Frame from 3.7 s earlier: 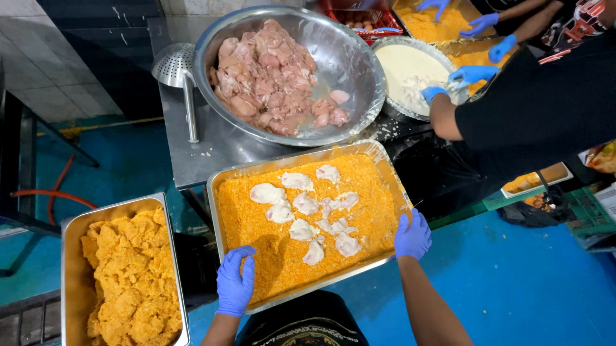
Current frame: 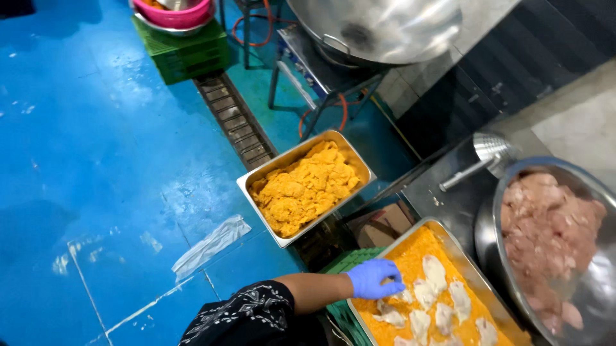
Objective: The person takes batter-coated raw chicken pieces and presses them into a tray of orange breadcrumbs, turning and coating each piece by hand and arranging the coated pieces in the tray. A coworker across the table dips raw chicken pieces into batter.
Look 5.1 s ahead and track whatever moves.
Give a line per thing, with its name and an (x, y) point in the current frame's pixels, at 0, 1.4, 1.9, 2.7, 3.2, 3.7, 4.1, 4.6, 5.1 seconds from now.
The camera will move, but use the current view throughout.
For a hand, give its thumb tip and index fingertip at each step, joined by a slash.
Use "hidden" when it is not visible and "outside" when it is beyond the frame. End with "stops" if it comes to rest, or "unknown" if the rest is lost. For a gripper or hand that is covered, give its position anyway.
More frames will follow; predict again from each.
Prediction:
left hand: (402, 290)/(396, 285) (372, 282)/(373, 282) (374, 285)/(375, 285) (374, 287)/(375, 286) (373, 285)/(371, 282) (372, 281)/(370, 278) (370, 268)/(368, 264) (355, 248)/(350, 245) (363, 261)/(363, 259)
right hand: (488, 322)/(498, 330) outside outside outside (382, 261)/(382, 265) outside outside outside outside

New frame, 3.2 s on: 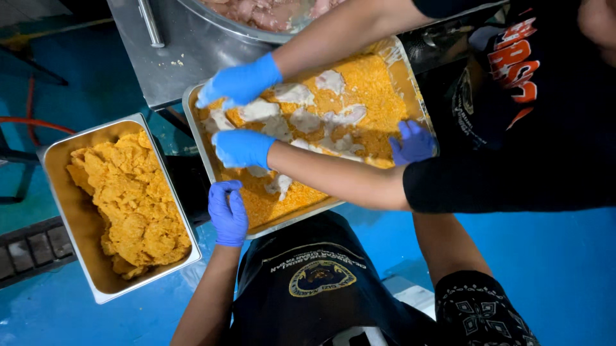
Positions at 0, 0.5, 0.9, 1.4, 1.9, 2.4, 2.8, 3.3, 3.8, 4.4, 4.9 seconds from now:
battered chicken piece: (280, 185) (280, 185) (280, 185) (280, 185) (280, 185) (280, 185) (280, 185) (280, 185) (280, 185) (280, 185) (266, 182)
left hand: (236, 190)/(236, 187) (233, 189)/(232, 186) (217, 188)/(216, 184) (192, 195)/(193, 192) (211, 190)/(210, 186) (270, 207)/(269, 205) (269, 202)/(271, 195) (279, 211)/(280, 211) (269, 196)/(269, 186) (252, 189)/(240, 173) (254, 184)/(242, 170)
right hand: (226, 154)/(231, 154) (380, 110)/(377, 88) (373, 125)/(364, 114) (376, 148)/(373, 131) (326, 190)/(318, 181) (298, 202)/(297, 200) (305, 194)/(299, 189) (296, 206)/(291, 205) (307, 182)/(302, 171) (292, 192)/(277, 179) (282, 182)/(279, 176)

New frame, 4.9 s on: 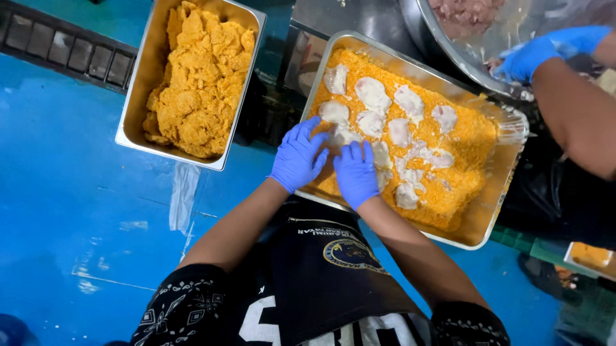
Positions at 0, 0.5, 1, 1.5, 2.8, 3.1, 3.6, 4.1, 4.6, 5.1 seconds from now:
battered chicken piece: (335, 160) (343, 159) (346, 159) (334, 162) (324, 162) (325, 163) (325, 163) (322, 154) (324, 153) (329, 147)
left hand: (325, 154)/(325, 135) (326, 153)/(326, 137) (325, 152)/(324, 129) (320, 152)/(318, 124) (314, 152)/(312, 125) (313, 152)/(311, 125) (313, 153)/(311, 125) (316, 151)/(311, 123) stops
right hand: (339, 168)/(339, 161) (353, 169)/(351, 160) (349, 174)/(356, 159) (336, 195)/(336, 183) (301, 185)/(302, 163) (303, 191)/(303, 184) (303, 193)/(305, 191) (307, 166)/(307, 157) (316, 176)/(318, 170) (337, 162)/(339, 153)

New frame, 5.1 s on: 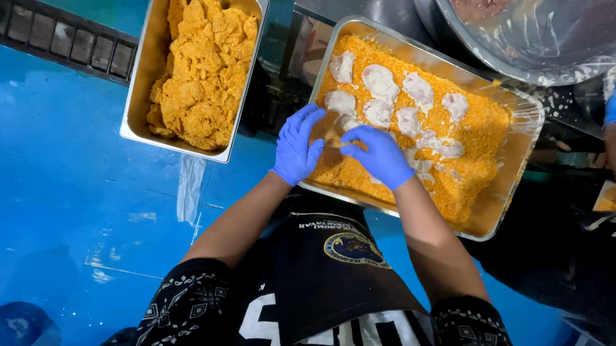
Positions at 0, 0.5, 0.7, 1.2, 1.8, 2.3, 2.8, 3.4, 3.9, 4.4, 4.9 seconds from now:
battered chicken piece: (335, 137) (331, 147) (330, 149) (333, 152) (340, 154) (335, 145) (339, 149) (340, 147) (320, 141) (326, 141) (334, 154)
right hand: (343, 153)/(345, 143) (324, 178)/(332, 152) (307, 178)/(322, 150) (348, 162)/(350, 154) (331, 169)/(341, 153) (339, 169)/(327, 149) (345, 156)/(347, 142) (359, 164)/(362, 155) (304, 146)/(305, 125) (334, 159)/(327, 152) (322, 188)/(331, 159)

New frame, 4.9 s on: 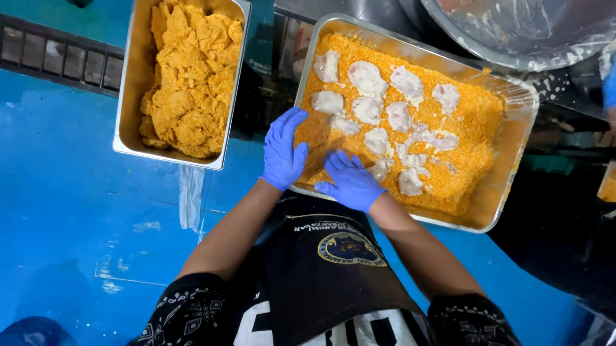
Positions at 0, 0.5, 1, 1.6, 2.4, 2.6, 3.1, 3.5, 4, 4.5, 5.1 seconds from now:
battered chicken piece: (325, 154) (318, 156) (332, 149) (328, 146) (331, 149) (331, 152) (328, 148) (369, 144) (317, 100) (180, 122) (178, 105)
left hand: (309, 142)/(302, 114) (309, 145)/(302, 114) (313, 143)/(303, 113) (309, 139)/(301, 110) (309, 139)/(300, 111) (309, 139)/(300, 111) (311, 138)/(300, 109) (314, 138)/(304, 109) (271, 145)/(264, 132) (225, 200)/(226, 191) (287, 159)/(291, 149)
right hand: (316, 188)/(324, 158) (303, 177)/(303, 160) (326, 162)/(333, 152) (334, 167)/(334, 148) (332, 166)/(342, 156) (325, 161)/(338, 155) (325, 155)/(332, 150) (380, 147)/(377, 136) (316, 105)/(307, 91) (177, 122)/(181, 111) (383, 134)/(380, 128)

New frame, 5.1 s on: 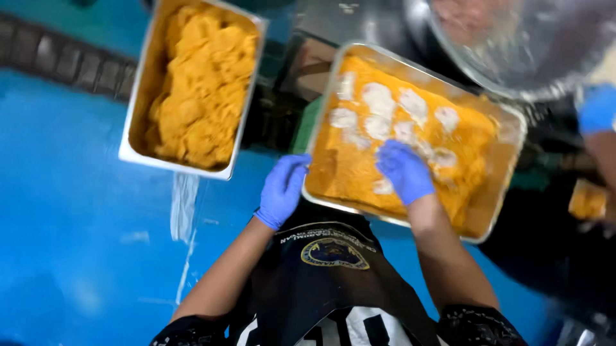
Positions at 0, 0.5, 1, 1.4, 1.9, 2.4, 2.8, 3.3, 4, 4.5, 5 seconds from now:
battered chicken piece: (355, 138) (355, 138) (355, 138) (355, 138) (355, 138) (355, 138) hidden hidden (374, 138) (339, 151) (340, 151)
left hand: (304, 172)/(307, 163) (326, 184)/(329, 162) (327, 170)/(323, 157) (332, 166)/(338, 165) (319, 161)/(328, 156) (334, 175)/(325, 157) (331, 162)/(323, 143) (332, 173)/(330, 154) (320, 163)/(313, 134) (317, 162)/(309, 133) (316, 161)/(307, 132)
right hand: (389, 151)/(385, 145) (338, 167)/(338, 164) (350, 177)/(347, 171) (359, 183)/(359, 170) (350, 182)/(354, 169) (340, 166)/(335, 163) (360, 161)/(353, 160) (354, 136)/(341, 136) (360, 147)/(363, 139) (326, 182)/(329, 167) (316, 174)/(328, 142)

